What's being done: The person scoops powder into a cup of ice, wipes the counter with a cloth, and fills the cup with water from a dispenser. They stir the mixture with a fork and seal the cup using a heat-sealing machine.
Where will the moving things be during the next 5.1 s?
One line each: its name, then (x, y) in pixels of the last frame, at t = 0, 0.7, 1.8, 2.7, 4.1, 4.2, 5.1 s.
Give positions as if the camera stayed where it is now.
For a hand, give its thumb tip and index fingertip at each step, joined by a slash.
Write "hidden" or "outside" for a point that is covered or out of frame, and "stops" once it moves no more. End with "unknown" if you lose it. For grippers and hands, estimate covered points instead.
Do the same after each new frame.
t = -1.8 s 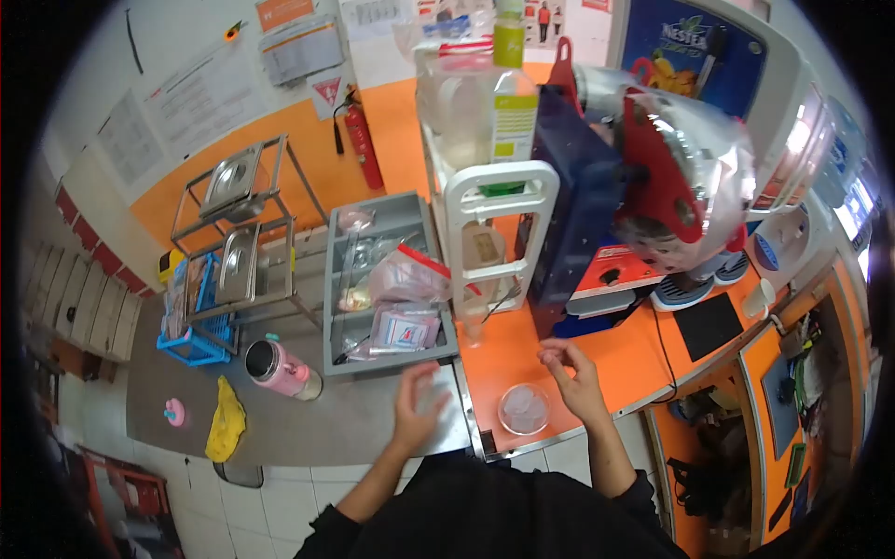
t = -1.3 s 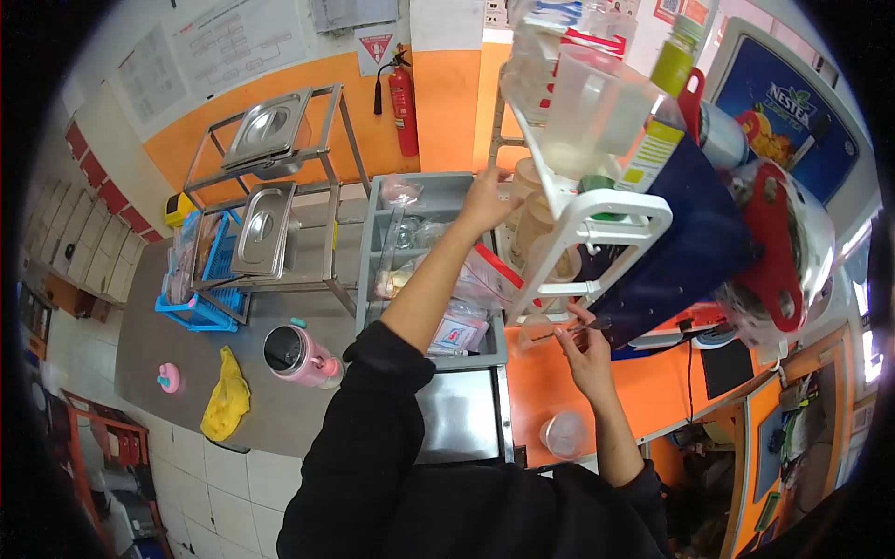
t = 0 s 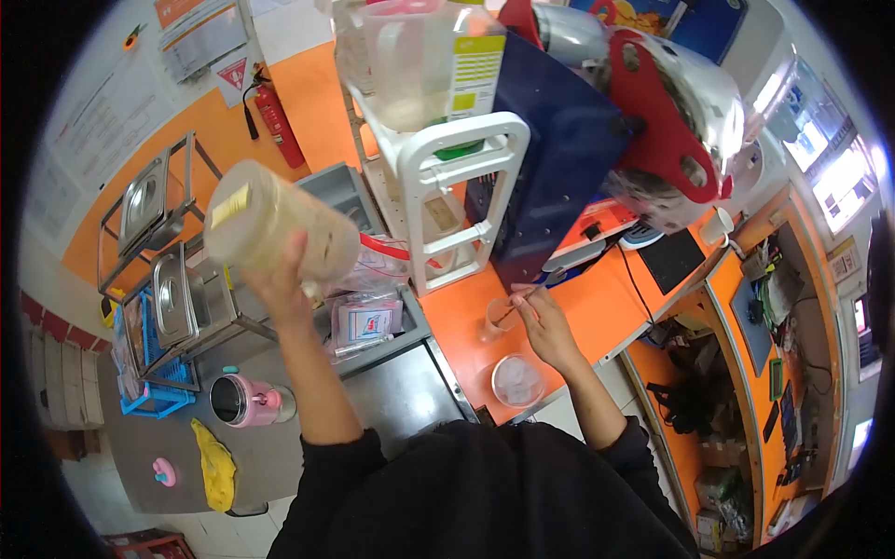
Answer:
long metal bar spoon with fork end: (515, 306) (629, 387) (523, 407) (574, 401) (671, 374) (639, 377) (582, 371)
translucent powder jar: (287, 231) (537, 440) (474, 471) (522, 458) (555, 389) (570, 391) (602, 395)
round jar lid with yellow label: (235, 210) (534, 391) (488, 435) (551, 424) (590, 365) stops
left hand: (299, 230)/(247, 208) (506, 407)/(479, 333) (425, 435)/(470, 387) (463, 412)/(516, 379) (482, 361)/(483, 322) (492, 359)/(489, 324) (508, 364)/(541, 339)
right hand: (519, 297)/(517, 295) (489, 425)/(525, 319) (505, 432)/(454, 465) (569, 445)/(528, 404) (689, 371)/(675, 359) (650, 372)/(639, 361) (566, 363)/(559, 354)

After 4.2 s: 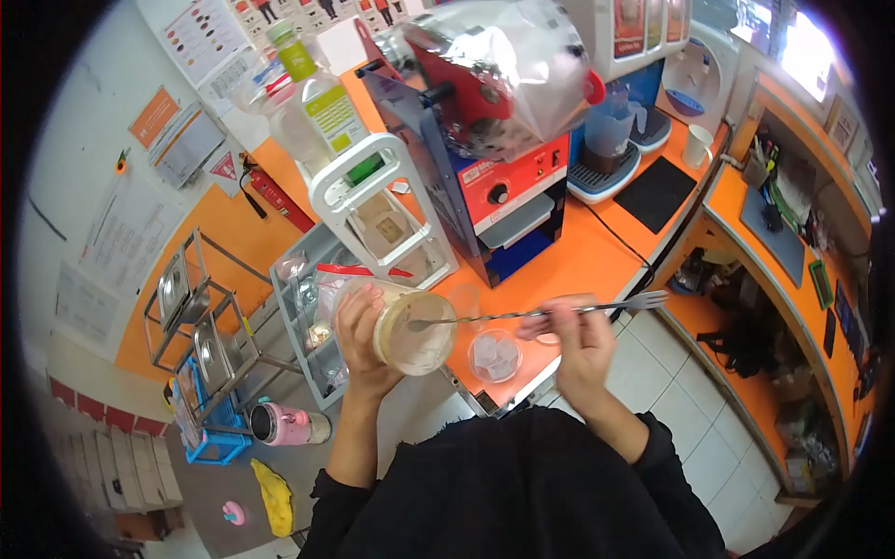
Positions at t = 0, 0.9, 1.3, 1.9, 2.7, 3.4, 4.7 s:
long metal bar spoon with fork end: (538, 313) (503, 325) (499, 307) (530, 291) (476, 334) (515, 302) (491, 323)
translucent powder jar: (399, 327) (423, 325) (421, 320) (398, 325) (404, 332) (406, 323) (425, 328)
left hand: (428, 335)/(386, 299) (448, 337)/(437, 301) (448, 336)/(435, 291) (422, 339)/(391, 294) (432, 335)/(392, 312) (435, 331)/(399, 295) (457, 340)/(430, 311)
right hand: (566, 307)/(551, 299) (488, 321)/(482, 315) (505, 301)/(495, 298) (545, 283)/(536, 280) (467, 336)/(467, 325) (524, 297)/(518, 292) (472, 325)/(466, 322)

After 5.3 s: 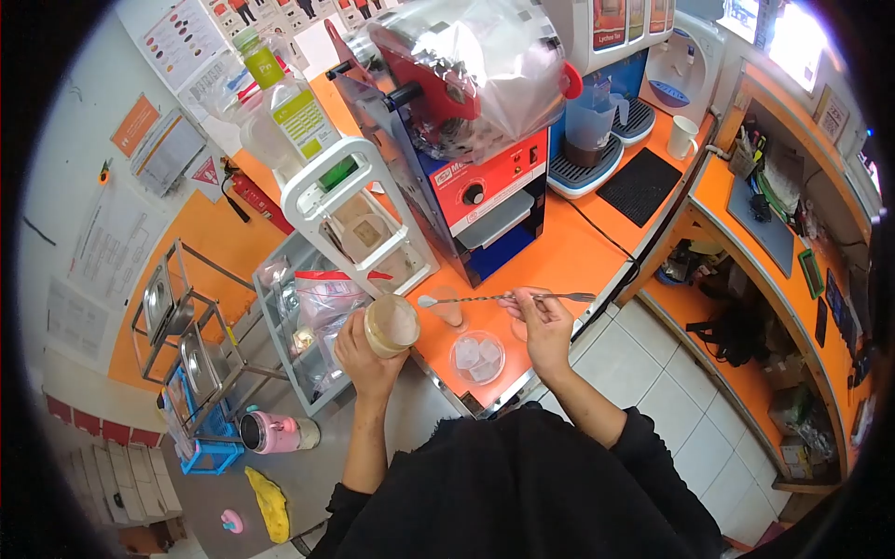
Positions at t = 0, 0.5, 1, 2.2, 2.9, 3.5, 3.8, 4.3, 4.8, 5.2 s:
long metal bar spoon with fork end: (506, 296) (502, 323) (457, 340) (503, 325) (476, 324) (503, 290) (507, 291) (465, 330) (481, 302) (509, 276)
translucent powder jar: (380, 331) (378, 332) (395, 340) (385, 333) (406, 337) (375, 356) (372, 380) (389, 350) (408, 334) (379, 372)
left hand: (408, 339)/(364, 308) (405, 341)/(357, 308) (426, 347)/(389, 322) (410, 344)/(366, 308) (438, 347)/(404, 311) (406, 364)/(349, 338) (402, 384)/(347, 363) (421, 359)/(376, 322) (433, 348)/(389, 308) (410, 372)/(351, 353)
right hand: (520, 292)/(512, 287) (502, 329)/(500, 321) (447, 343)/(445, 333) (501, 329)/(498, 321) (470, 319)/(463, 317) (525, 277)/(516, 277) (522, 285)/(518, 279) (465, 327)/(463, 322) (494, 290)/(487, 290) (517, 268)/(513, 267)

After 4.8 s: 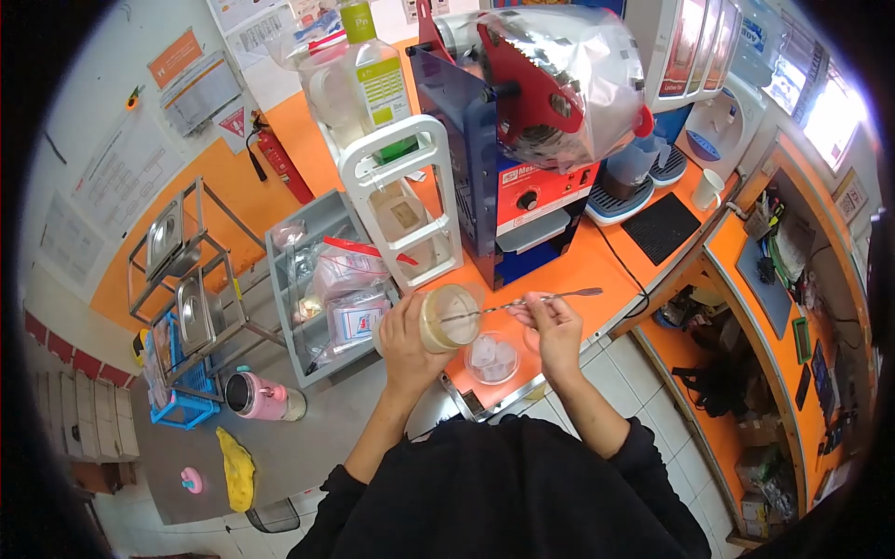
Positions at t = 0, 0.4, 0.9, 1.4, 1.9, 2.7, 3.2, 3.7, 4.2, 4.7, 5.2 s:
clear plastic cup of ice: (492, 358) (492, 358) (492, 358) (492, 358) (492, 358) (492, 358) (492, 358) (492, 358) (489, 364) (490, 355) (629, 316)
small clear measuring cup: (474, 296) (474, 296) (474, 296) (474, 296) (474, 296) (474, 296) (472, 298) (565, 277) stops
long metal bar spoon with fork end: (515, 303) (545, 284) (583, 261) (542, 319) (495, 333) (389, 361) (482, 290) (568, 261) (519, 362) (519, 347) (638, 309)
translucent powder jar: (434, 321) (394, 354) (374, 373) stops
round jar lid with yellow label: (537, 334) (537, 334) (537, 334) (544, 332) (401, 358) (363, 366) stops
yellow cloth: (236, 470) (236, 470) (236, 470) (236, 470) (236, 470) (236, 470) (242, 471) (234, 473) (359, 404) (441, 293) (472, 360)
left hand: (455, 340)/(423, 291) (424, 360)/(371, 330) (410, 378)/(347, 360) (401, 388)/(327, 371) (383, 398)/(322, 383) (241, 448)/(223, 454) (242, 459)/(233, 465) (210, 515)/(207, 491) (372, 417)/(345, 418) (422, 292)/(428, 262) (472, 382)/(469, 354)
right hand: (530, 293)/(522, 293) (555, 278)/(550, 276) (595, 242)/(582, 242) (530, 353)/(548, 316) (400, 393)/(382, 334) (376, 392)/(356, 333) (459, 312)/(473, 277) (557, 286)/(569, 255) (494, 393)/(476, 335) (495, 377)/(479, 322) (627, 341)/(622, 284)

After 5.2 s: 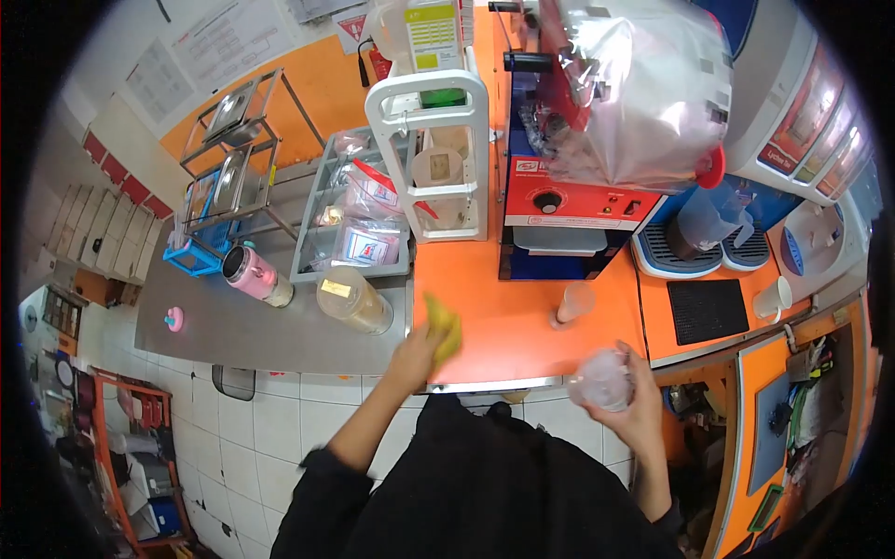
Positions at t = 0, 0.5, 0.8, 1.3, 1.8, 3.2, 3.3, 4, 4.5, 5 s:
clear plastic cup of ice: (601, 382) (637, 327) (628, 320) stops
long metal bar spoon with fork end: (615, 380) (663, 315) (651, 313) (663, 348) (679, 341) (594, 364) (557, 356) (353, 302) (459, 245) (480, 334)
translucent powder jar: (357, 302) (357, 302) (357, 302) (357, 302) (357, 302) (357, 302) (357, 302) (351, 298) (450, 260) (449, 253)
round jar lid with yellow label: (340, 291) (340, 291) (340, 291) (340, 291) (340, 291) (340, 291) (340, 291) (344, 274) (451, 234) (443, 231)
yellow cloth: (442, 333) (295, 422) (371, 305) (402, 378) (373, 315) (341, 417) (297, 407) (287, 332) (346, 310) (345, 354)
left hand: (432, 353)/(443, 326) (281, 427)/(276, 409) (368, 323)/(368, 293) (392, 393)/(386, 394) (394, 320)/(389, 294) (314, 405)/(318, 398) (284, 400)/(288, 388) (290, 318)/(297, 317) (390, 306)/(395, 286) (300, 340)/(315, 337)
right hand: (584, 405)/(614, 344) (625, 336)/(659, 294) (614, 331)/(649, 292) (621, 363)/(665, 319) (632, 360)/(678, 317) (554, 356)/(566, 319) (462, 352)/(469, 304) (335, 310)/(350, 259) (427, 255)/(471, 222) (438, 336)/(497, 300)

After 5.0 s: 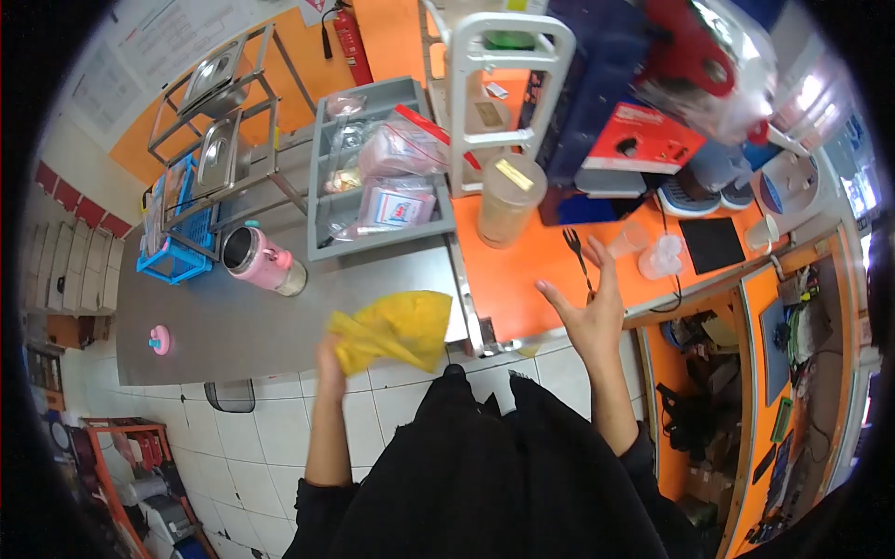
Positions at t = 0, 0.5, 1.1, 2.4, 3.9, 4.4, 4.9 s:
small clear measuring cup: (628, 240) (628, 240) (612, 240) (794, 197) (790, 194) stops
long metal bar spoon with fork end: (585, 273) (706, 440) (777, 374) (829, 202) stops
yellow cloth: (394, 331) (366, 317) (366, 317) hidden hidden hidden hidden
left hand: (335, 327)/(349, 320) (502, 324)/(488, 302) (622, 245)/(599, 225) (799, 204)/(792, 186) (795, 201)/(787, 185) stops
right hand: (541, 283)/(593, 238) (696, 444)/(708, 434) (779, 379)/(772, 371) (812, 179)/(832, 167) stops

